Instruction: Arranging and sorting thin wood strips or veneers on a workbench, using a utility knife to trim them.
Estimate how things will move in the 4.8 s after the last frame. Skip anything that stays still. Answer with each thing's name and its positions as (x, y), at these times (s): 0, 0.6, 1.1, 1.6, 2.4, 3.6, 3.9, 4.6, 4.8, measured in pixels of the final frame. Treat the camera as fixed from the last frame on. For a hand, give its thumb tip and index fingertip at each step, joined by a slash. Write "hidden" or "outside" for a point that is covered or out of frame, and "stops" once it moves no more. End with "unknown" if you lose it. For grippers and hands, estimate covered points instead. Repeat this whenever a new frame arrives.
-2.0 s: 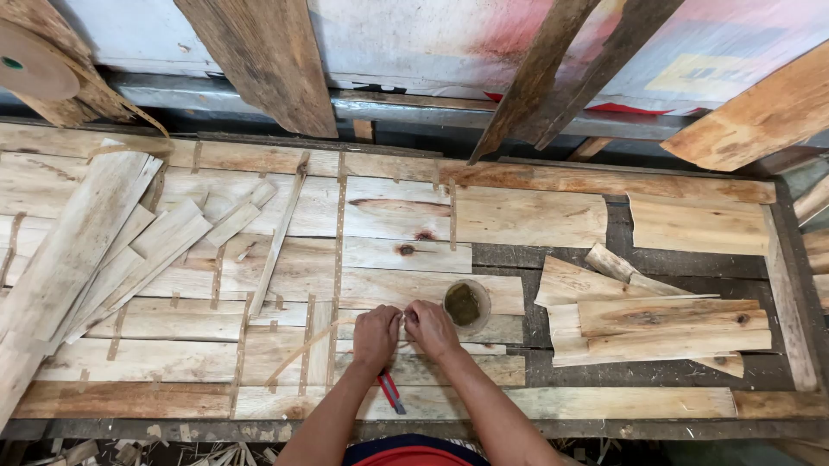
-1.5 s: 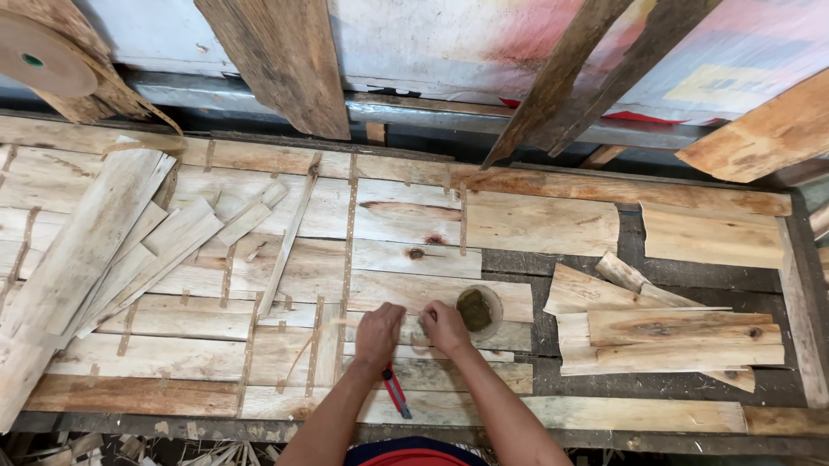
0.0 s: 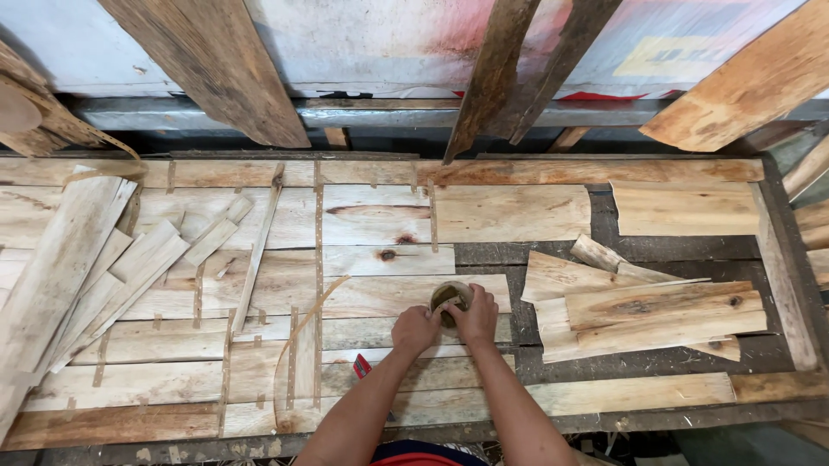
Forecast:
short piece of brown paper tape: (446, 306) (439, 309) (435, 306) (379, 285) (362, 273) stops
left hand: (441, 309)/(429, 325) (437, 319)/(427, 324) (424, 326)/(414, 335) (376, 301)/(381, 306) (364, 287)/(369, 294) stops
right hand: (446, 304)/(472, 282) (437, 308)/(470, 295) (449, 305)/(471, 294) (441, 273)/(445, 273) (375, 256)/(375, 251) (364, 255)/(375, 258) stops

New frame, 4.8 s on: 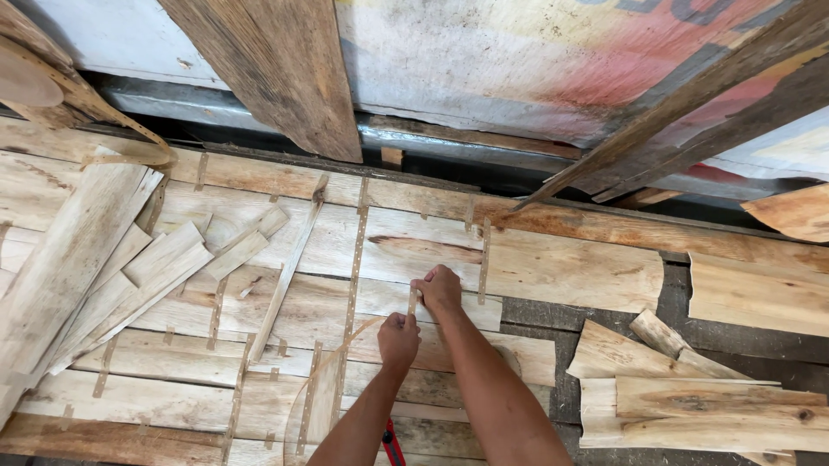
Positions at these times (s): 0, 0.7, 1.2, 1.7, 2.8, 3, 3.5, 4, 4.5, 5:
left hand: (412, 314)/(414, 326) (413, 313)/(413, 326) (425, 317)/(418, 323) (435, 336)/(434, 336) (387, 317)/(385, 318) stops

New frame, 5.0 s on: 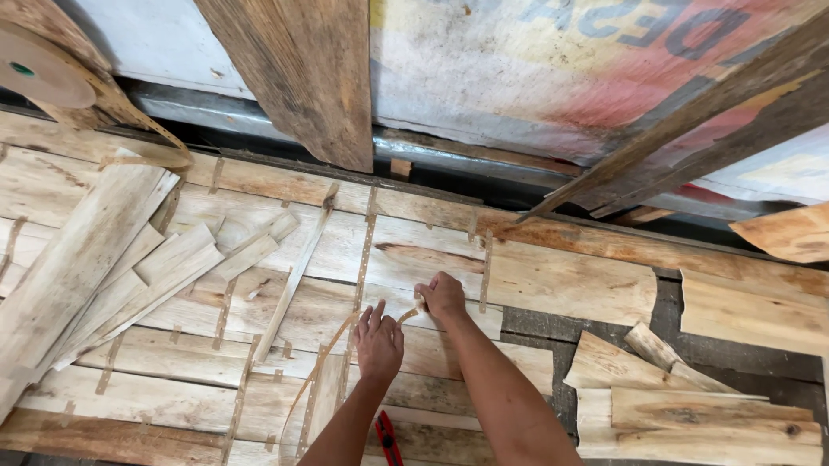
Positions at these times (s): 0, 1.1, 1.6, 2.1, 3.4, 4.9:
plastic cup with wet sponge: hidden (504, 396) (504, 396) (517, 383) (506, 370) (527, 356)
short piece of brown paper tape: (408, 315) (412, 333) (465, 363) (493, 364) (483, 366) (451, 341)
left hand: (398, 329)/(395, 331) (409, 341)/(406, 339) (455, 372)/(449, 377) (481, 378)/(472, 384) (481, 377)/(465, 382) (445, 350)/(443, 359)
right hand: (415, 289)/(433, 294) (425, 325)/(424, 321) (478, 353)/(480, 352) (517, 357)/(526, 346) (486, 361)/(518, 350) (453, 330)/(456, 327)

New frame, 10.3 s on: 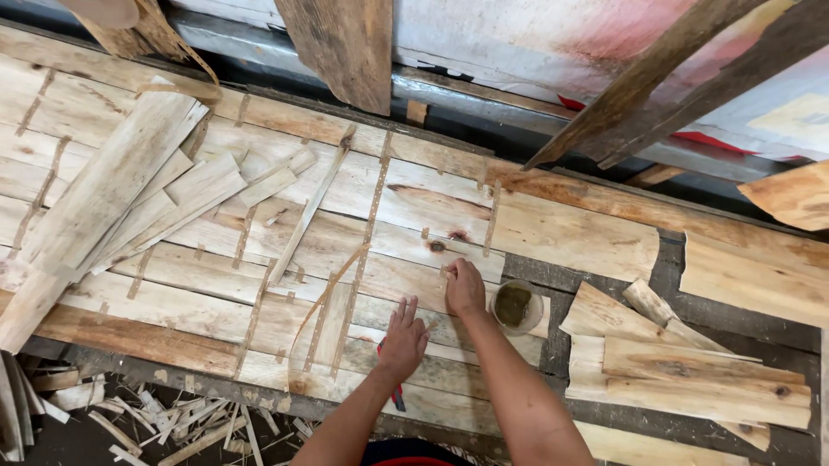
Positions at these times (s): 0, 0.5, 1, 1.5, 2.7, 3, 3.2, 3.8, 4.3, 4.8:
plastic cup with wet sponge: (517, 307) (517, 307) (517, 307) (517, 307) (521, 302) (523, 304) (524, 307) (544, 319) stops
red utility knife: (395, 390) (395, 390) (395, 390) (395, 390) (395, 390) (395, 390) (395, 390) (395, 390) (395, 390) (414, 405)
short piece of brown paper tape: (443, 274) (434, 328) (445, 319) (477, 310) (502, 305) (502, 305) (498, 313) (437, 312) (427, 316) (408, 322)
left hand: (427, 333)/(421, 330) (428, 337)/(422, 335) (442, 323)/(434, 327) (465, 318)/(461, 323) (497, 308)/(481, 320) (496, 315)/(481, 321) (497, 321)/(481, 327) (429, 323)/(431, 332) (416, 330)/(413, 328) (405, 323)/(402, 324)
right hand: (450, 272)/(453, 269) (446, 319)/(455, 318) (449, 321)/(449, 313) (487, 303)/(489, 305) (495, 309)/(547, 286) (499, 305)/(543, 293) (503, 303)/(541, 295) (510, 293)/(516, 286) (444, 317)/(446, 311) (399, 370)/(416, 354)

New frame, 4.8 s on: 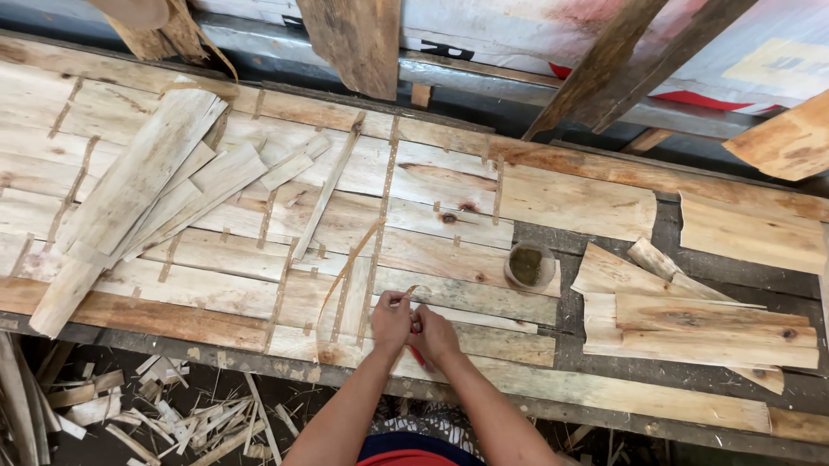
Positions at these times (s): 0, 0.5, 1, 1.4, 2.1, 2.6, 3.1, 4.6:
red utility knife: (416, 349) (378, 326) stops
short piece of brown paper tape: (408, 294) (420, 289) (427, 288) (426, 292) (428, 293) (429, 295) (429, 297) (434, 291)
left hand: (405, 295)/(402, 296) (414, 298)/(412, 298) (421, 302)/(419, 305) (424, 303)/(425, 311) (425, 304)/(427, 311) (427, 306)/(427, 311) (426, 308)/(427, 314) (427, 300)/(423, 292)
right hand: (402, 337)/(417, 323) (434, 291)/(436, 289) (442, 284)/(442, 281) (432, 278)/(441, 284) (431, 278)/(444, 285) (431, 279)/(445, 288) (429, 280)/(445, 288) (429, 283)/(449, 283)

